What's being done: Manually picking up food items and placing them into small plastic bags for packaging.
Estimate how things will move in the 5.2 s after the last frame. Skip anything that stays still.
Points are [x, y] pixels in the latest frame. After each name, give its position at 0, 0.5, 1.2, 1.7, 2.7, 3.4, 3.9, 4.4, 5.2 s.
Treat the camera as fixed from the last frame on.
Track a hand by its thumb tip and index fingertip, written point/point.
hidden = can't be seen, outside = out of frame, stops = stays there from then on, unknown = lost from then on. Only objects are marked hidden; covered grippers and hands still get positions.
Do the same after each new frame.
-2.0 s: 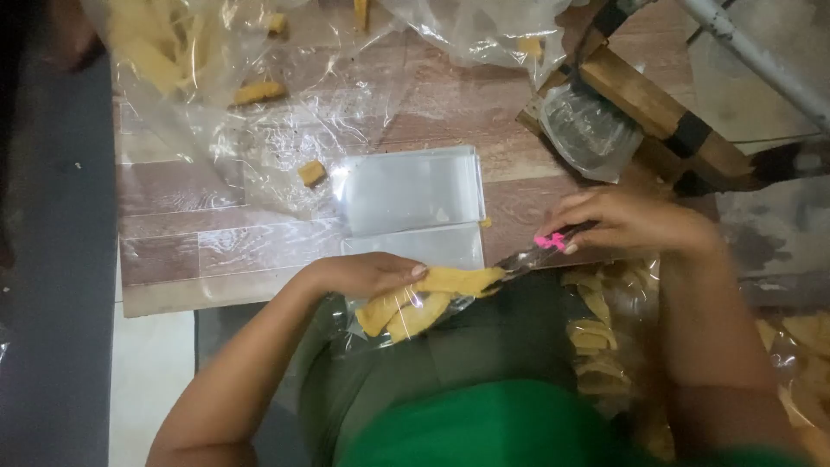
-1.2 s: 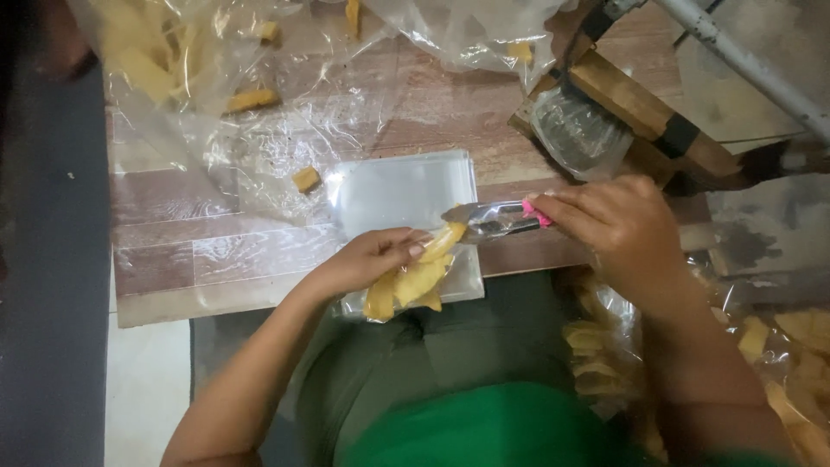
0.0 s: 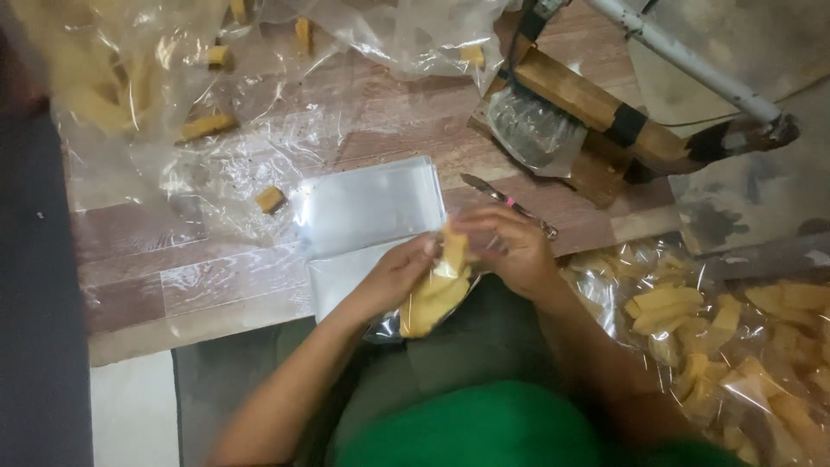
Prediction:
small clear plastic bag: [434, 288] [450, 276] [507, 241] [545, 209] [598, 121] [536, 194] [474, 211] [473, 277] outside
long wide yellow cracker strip: [453, 253] [458, 250] [501, 245] [542, 210] [606, 103] [525, 162] [469, 203] hidden hidden
left hand: [440, 235]/[456, 228] [475, 269]/[456, 242] [485, 212]/[501, 198] [524, 172]/[542, 162] [606, 35]/[606, 39] [543, 154]/[543, 150] [423, 172]/[423, 162] [512, 306]/[487, 253] [578, 277]/[578, 238]
right hand: [453, 267]/[455, 228] [486, 227]/[484, 218] [518, 212]/[526, 210] [615, 174]/[602, 154] [689, 91]/[683, 95] [551, 146]/[544, 148] [476, 222]/[507, 174] [477, 300]/[489, 267] outside

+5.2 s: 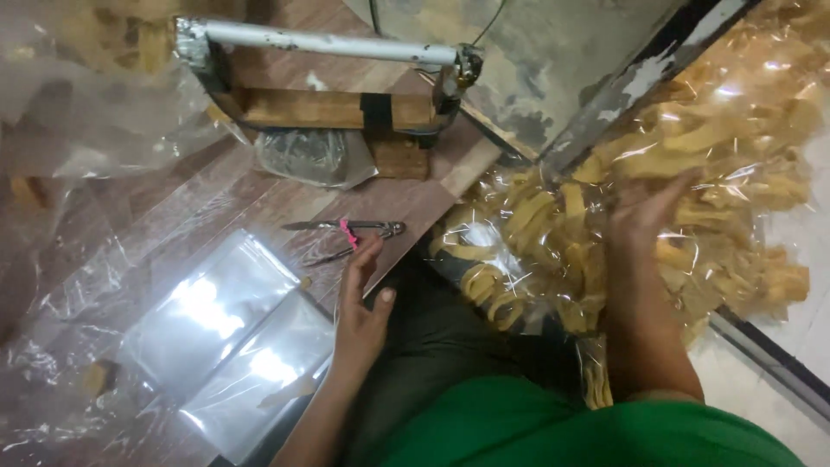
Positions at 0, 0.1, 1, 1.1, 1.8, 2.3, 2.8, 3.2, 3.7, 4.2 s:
metal tongs with pink band: [348, 235] [348, 235] [348, 235] [348, 235] [348, 235] [348, 235] [348, 235] [348, 235] [348, 235] [287, 236]
small clear plastic bag: [664, 162] [693, 143] hidden hidden hidden hidden hidden hidden hidden hidden
small clear plastic bag: hidden hidden hidden hidden [230, 295] [229, 290] [223, 306] [253, 320] [193, 330] [184, 330]
tapered yellow cracker piece: [290, 392] [290, 392] [290, 392] [283, 396] [113, 317] [76, 302] stops
left hand: [388, 287]/[380, 245] [387, 289]/[377, 249] [279, 408]/[257, 381] [287, 412]/[268, 387] [144, 348]/[61, 355] [202, 301]/[183, 284] [105, 352]/[161, 367] [248, 342]/[243, 360] [187, 393]/[185, 379] [170, 372]/[166, 359]
right hand: [699, 172]/[667, 179] [714, 152]/[760, 184] [412, 217]/[414, 185] [338, 246]/[336, 217] [240, 257]/[240, 243] [223, 282]/[196, 280] [245, 252]/[246, 252] [242, 388]/[254, 351] [285, 309]/[262, 259] [297, 265]/[283, 224]

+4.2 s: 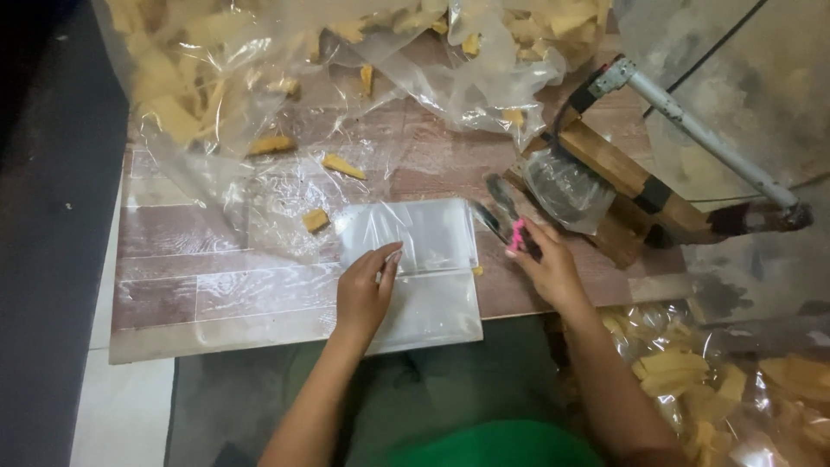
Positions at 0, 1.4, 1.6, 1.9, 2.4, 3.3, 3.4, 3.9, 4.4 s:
metal tongs with pink band: [514, 230] [431, 96] [438, 64] [442, 5] [437, 35] [389, 59] [414, 48] [340, 96] [374, 125]
large plastic sack of yellow crackers: [311, 75] [311, 75] [292, 26] [296, 21] [300, 24] [305, 33] [305, 37] [305, 51] [305, 51]
long narrow yellow cracker strip: [272, 145] [377, 116] [386, 159] stops
flat yellow cracker strip: hidden hidden hidden hidden hidden hidden hidden [353, 137] [351, 156]
left hand: [397, 257]/[400, 246] [402, 266]/[404, 255] [398, 267]/[403, 254] [398, 271]/[403, 256] [400, 274]/[404, 255] [399, 271]/[405, 253] stops
right hand: [509, 255]/[521, 220] [439, 115]/[440, 89] [440, 71]/[445, 67] [444, 15]/[442, 30] [437, 51]/[462, 19] [392, 68]/[396, 80] [420, 60]/[413, 56] [344, 104]/[330, 81] [396, 135]/[369, 114]

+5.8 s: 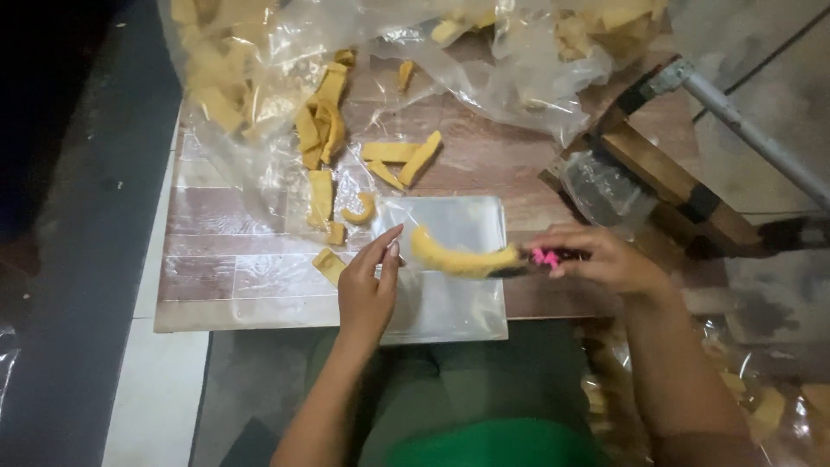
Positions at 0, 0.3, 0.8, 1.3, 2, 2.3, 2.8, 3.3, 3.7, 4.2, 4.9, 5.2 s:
metal tongs with pink band: [538, 259] [533, 272] [498, 175] [487, 175] [516, 285] [519, 209] [452, 163] [557, 260] [522, 267] [569, 250] stops
small clear plastic bag: [397, 233] [412, 240] [409, 249] [406, 250] [440, 247] [409, 239] [402, 240] [420, 229] [430, 242] [451, 216] [546, 277] [541, 262]
long narrow yellow cracker strip: [420, 157] [420, 157] [420, 157] [439, 170] [446, 255] [408, 245] [400, 241] hidden hidden hidden hidden hidden
curved yellow cracker strip: [456, 261] [452, 270] [412, 257] [409, 256] [438, 245] [406, 241] [396, 238] [408, 214] [406, 243] hidden hidden hidden
flat yellow cracker strip: [388, 152] [388, 152] [388, 152] [388, 152] [388, 152] [388, 152] [396, 154] [473, 233] [452, 240] [470, 208] [549, 267] [538, 262]
left hand: [393, 250]/[401, 227] [422, 261]/[427, 241] [412, 257]/[422, 239] [408, 256]/[418, 238] [453, 285]/[461, 264] [386, 239]/[394, 218] [376, 238]/[385, 217] [443, 240]/[441, 214] [483, 258]/[486, 234] [426, 194]/[438, 171] [539, 281]/[515, 200] [526, 289]/[538, 225]
right hand: [542, 277]/[520, 246] [556, 283]/[532, 265] [505, 193]/[506, 176] [503, 176]/[501, 174] [529, 291]/[507, 281] [538, 244]/[519, 221] [470, 178]/[460, 156] [571, 287]/[561, 252] [534, 289]/[530, 255] [563, 274]/[587, 242] [563, 255]/[570, 255] [604, 254]/[616, 221]

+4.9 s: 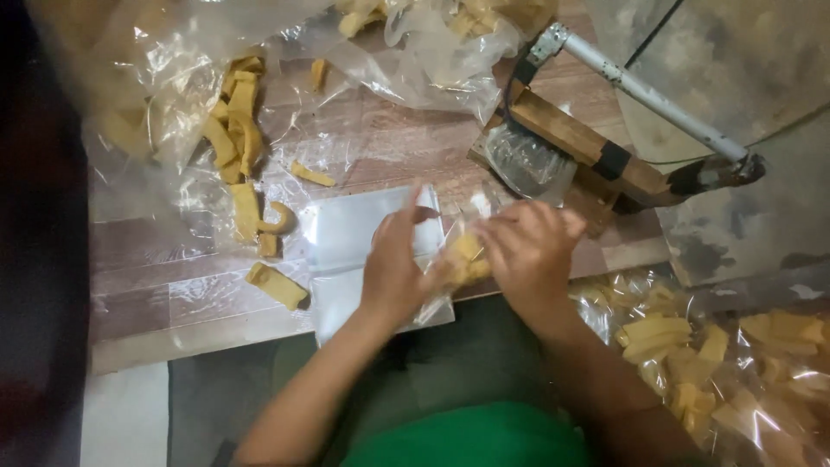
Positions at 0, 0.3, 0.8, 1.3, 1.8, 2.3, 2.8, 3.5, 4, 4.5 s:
small clear plastic bag: [462, 257] [462, 242] [469, 260] [473, 254] [503, 244] [521, 247] [520, 271] [571, 160] [576, 156] [563, 219]
flat yellow cracker strip: [467, 246] [462, 242] [471, 261] [481, 259] [502, 262] [525, 265] [548, 268] [594, 158] [605, 155] hidden
left hand: [456, 261]/[418, 186] [454, 271]/[452, 207] [466, 287]/[471, 228] [483, 291]/[476, 220] [494, 234]/[506, 214] [504, 239]/[515, 224] [505, 226]/[507, 221] [578, 111]/[569, 113] [589, 81]/[582, 82] [587, 183]/[587, 180]
right hand: [476, 233]/[483, 232] [506, 227]/[519, 192] [557, 242]/[550, 197] [514, 226]/[514, 225] [522, 231]/[515, 222] [563, 226]/[551, 220] [573, 234]/[570, 221] [641, 150]/[637, 151] [661, 129]/[656, 131] [580, 176]/[579, 177]

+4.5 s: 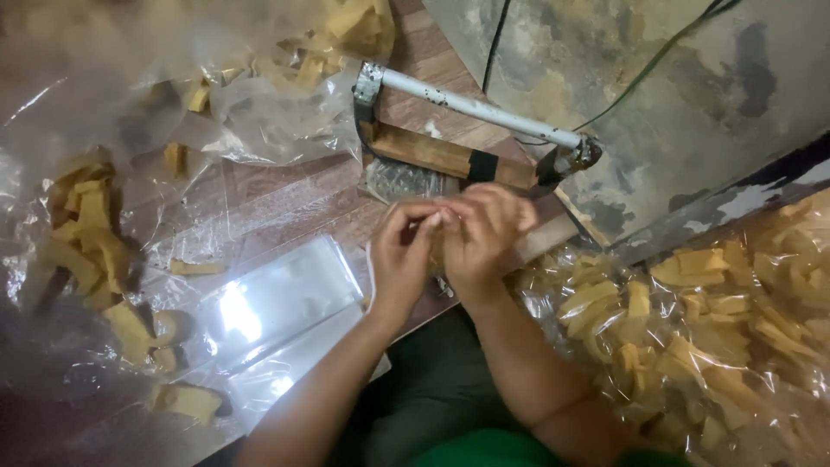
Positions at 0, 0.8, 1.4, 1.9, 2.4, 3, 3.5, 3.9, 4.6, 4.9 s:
small clear plastic bag: [437, 253] [392, 301] [392, 309] [655, 263] hidden hidden hidden hidden hidden hidden
small clear plastic bag: hidden hidden hidden hidden hidden [275, 304] [273, 304] [275, 324] [320, 363] [331, 370]
left hand: [445, 213]/[445, 209] [426, 313]/[390, 275] [407, 312]/[380, 283] [420, 321]/[416, 270] [365, 364]/[353, 328] [330, 385]/[303, 348] [323, 387]/[302, 352] [277, 347]/[269, 322] [314, 353]/[305, 372] [344, 378]/[323, 348]
right hand: [438, 207]/[443, 203] [410, 309]/[422, 274] [408, 334]/[418, 276] [693, 290]/[663, 267] [593, 268]/[567, 251] [312, 290]/[298, 264] [308, 267]/[304, 260] [299, 326]/[286, 330] [313, 369]/[322, 342] [317, 365]/[321, 345]

